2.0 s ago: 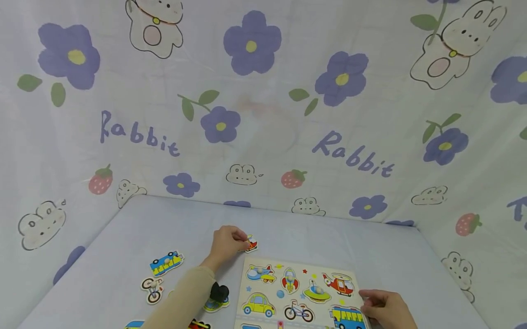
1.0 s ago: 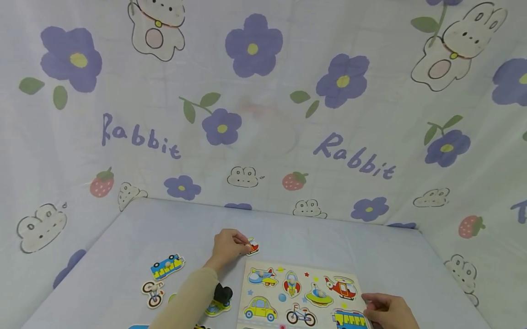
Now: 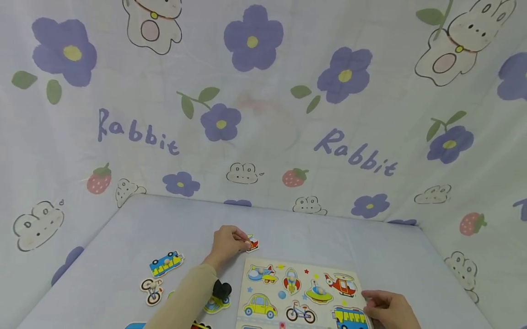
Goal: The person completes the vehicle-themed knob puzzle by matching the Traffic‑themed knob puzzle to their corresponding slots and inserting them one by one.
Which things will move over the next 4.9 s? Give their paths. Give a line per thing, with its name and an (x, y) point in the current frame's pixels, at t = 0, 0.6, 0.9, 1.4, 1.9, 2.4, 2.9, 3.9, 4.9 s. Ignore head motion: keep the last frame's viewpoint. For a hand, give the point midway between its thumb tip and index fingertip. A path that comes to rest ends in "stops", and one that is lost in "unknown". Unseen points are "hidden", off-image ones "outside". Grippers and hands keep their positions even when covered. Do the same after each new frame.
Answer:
red helicopter puzzle piece: (250, 243) (251, 243) (251, 243) (250, 242) (264, 233) (300, 242) (323, 255) (346, 284) (351, 289)
left hand: (254, 235) (254, 236) (254, 235) (254, 234) (267, 226) (299, 234) (321, 246) (340, 269) (346, 275)

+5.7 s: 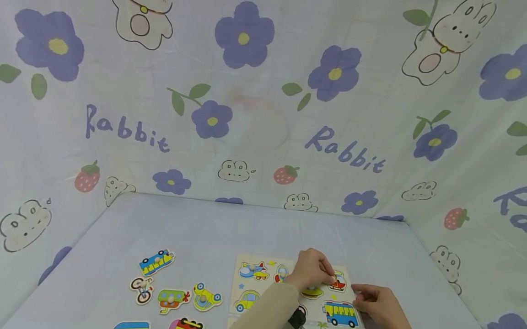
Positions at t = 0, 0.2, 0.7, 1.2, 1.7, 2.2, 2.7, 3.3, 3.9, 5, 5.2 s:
left hand: (331, 267) (331, 266) (330, 266) (330, 266) (331, 266) (330, 266) (330, 265) (272, 244) (218, 274) (217, 282) (218, 281)

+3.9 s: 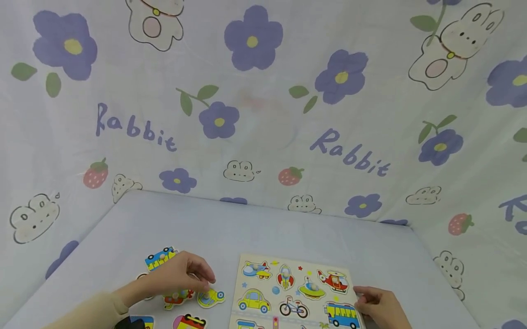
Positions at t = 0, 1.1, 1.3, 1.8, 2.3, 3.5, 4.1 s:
yellow car puzzle piece: (209, 297) (209, 296) (210, 296) (213, 287) (225, 288) (254, 302) (255, 305)
left hand: (222, 272) (221, 280) (222, 279) (222, 271) (234, 269) (260, 283) (265, 286)

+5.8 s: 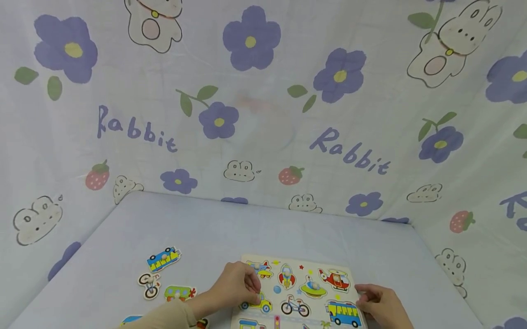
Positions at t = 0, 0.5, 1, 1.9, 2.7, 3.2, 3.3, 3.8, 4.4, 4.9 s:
left hand: (265, 283) (265, 282) (265, 283) (177, 257) (165, 264) (167, 269) stops

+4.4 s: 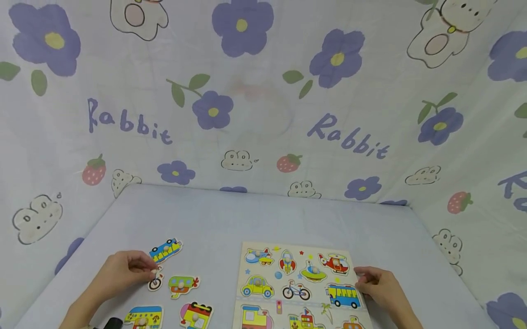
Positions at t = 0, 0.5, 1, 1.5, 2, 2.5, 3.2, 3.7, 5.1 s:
bicycle puzzle piece: (155, 276) (152, 273) (151, 271) (151, 271) (150, 269) (155, 265) (197, 259) (254, 278) (298, 292)
left hand: (172, 262) (168, 260) (166, 258) (164, 258) (165, 256) (169, 252) (207, 249) (259, 263) (299, 276)

